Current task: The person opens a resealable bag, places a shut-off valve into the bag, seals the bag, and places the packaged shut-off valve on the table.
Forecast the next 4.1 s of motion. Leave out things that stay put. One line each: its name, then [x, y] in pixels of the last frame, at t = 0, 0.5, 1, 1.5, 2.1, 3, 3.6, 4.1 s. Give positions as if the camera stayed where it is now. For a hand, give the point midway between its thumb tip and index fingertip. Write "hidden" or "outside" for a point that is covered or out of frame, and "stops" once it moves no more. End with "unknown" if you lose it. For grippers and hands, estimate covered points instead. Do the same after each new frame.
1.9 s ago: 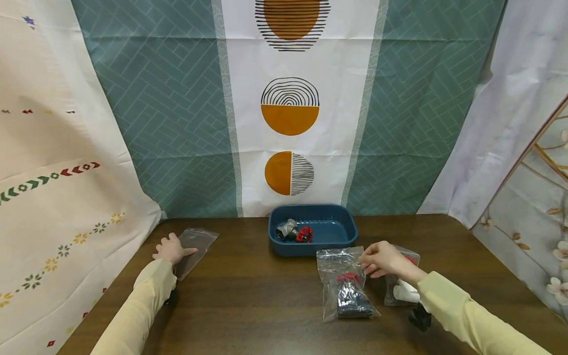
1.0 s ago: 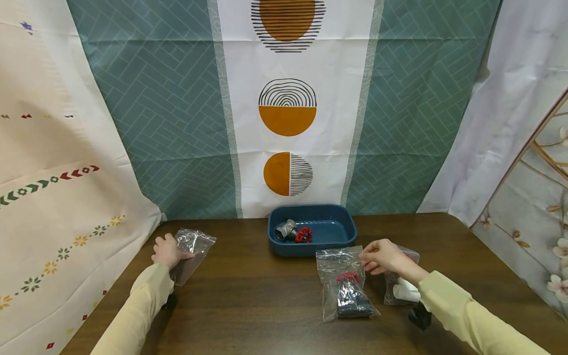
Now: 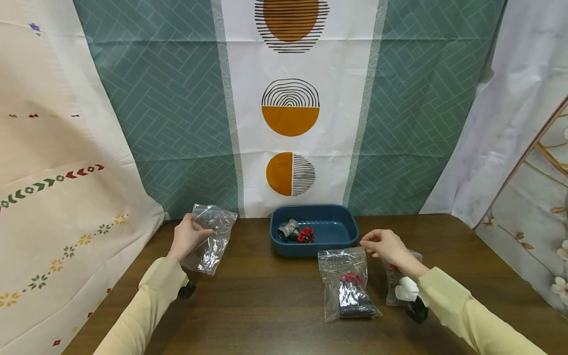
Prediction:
clear resealable plastic bag: [209, 239] [241, 235] [271, 241] [287, 250] [295, 256] [300, 246] [301, 249] [306, 247]
left hand: [200, 224] [234, 217] [267, 224] [286, 234] [294, 240] [295, 223] [290, 223] [287, 238]
right hand: [359, 244] [343, 235] [322, 225] [309, 218] [309, 228] [311, 224] [305, 226] [312, 212]

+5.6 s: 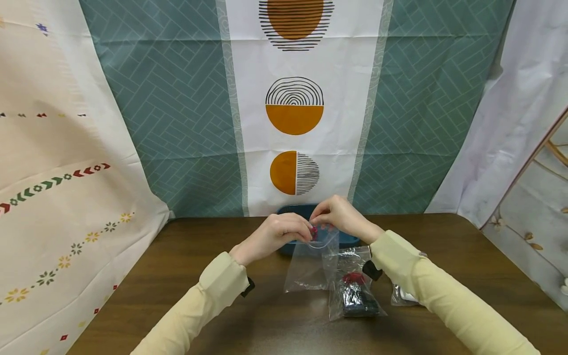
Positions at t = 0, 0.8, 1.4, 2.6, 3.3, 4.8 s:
clear resealable plastic bag: [310, 261] [301, 271] [299, 271] [298, 269] stops
silver metal shut-off valve with red handwheel: [300, 231] [300, 231] [300, 231] [298, 229] [301, 227] [310, 207]
left hand: [304, 242] [290, 246] [287, 247] [280, 251] [282, 249] [285, 249]
right hand: [308, 223] [304, 219] [308, 229] [303, 234] [302, 228] [314, 194]

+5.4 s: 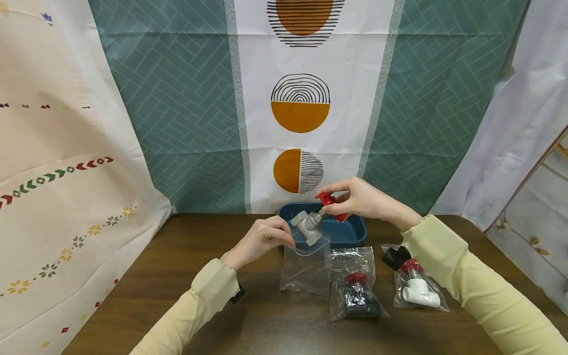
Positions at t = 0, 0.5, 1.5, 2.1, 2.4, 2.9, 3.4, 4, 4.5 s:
silver metal shut-off valve with red handwheel: [317, 218] [317, 235] [308, 255] [309, 269] stops
left hand: [289, 246] [291, 248] [299, 254] [300, 261] [299, 262] [299, 261] [300, 260] [295, 255] [292, 246]
right hand: [317, 203] [311, 223] [302, 242] [303, 257] [302, 261] [313, 252] [323, 254] [328, 244] [330, 238]

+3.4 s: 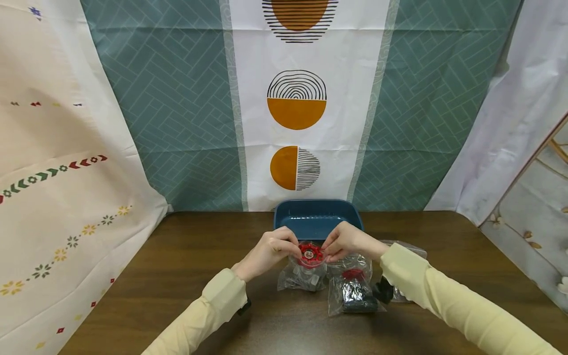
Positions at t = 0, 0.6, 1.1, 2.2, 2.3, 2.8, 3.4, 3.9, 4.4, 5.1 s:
left hand: [297, 257] [292, 252] [290, 243] [289, 239] [288, 237] [285, 243] stops
right hand: [321, 250] [325, 241] [328, 234] [326, 248] [326, 248] [327, 247] [330, 246] [331, 248] [330, 247] [295, 240]

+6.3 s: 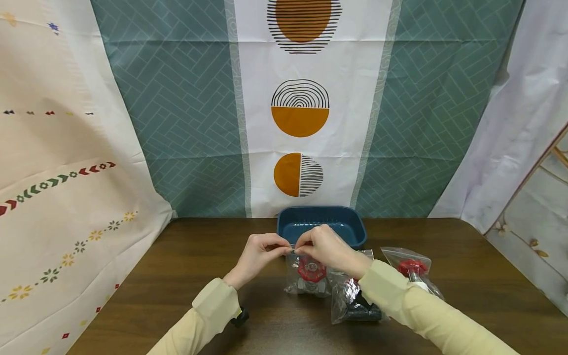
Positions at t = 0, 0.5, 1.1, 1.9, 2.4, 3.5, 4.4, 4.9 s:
right hand: [292, 252] [293, 252] [293, 253] [300, 254] [299, 256] [304, 256] [310, 255] [311, 255]

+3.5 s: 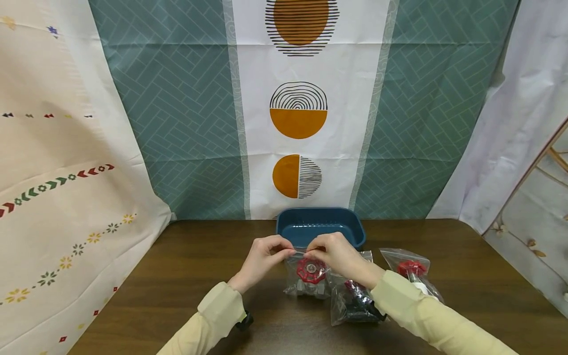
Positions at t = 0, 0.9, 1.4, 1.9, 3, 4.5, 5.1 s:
right hand: [302, 257] [309, 257] [310, 256] [314, 258] [318, 258] [328, 258] [328, 258]

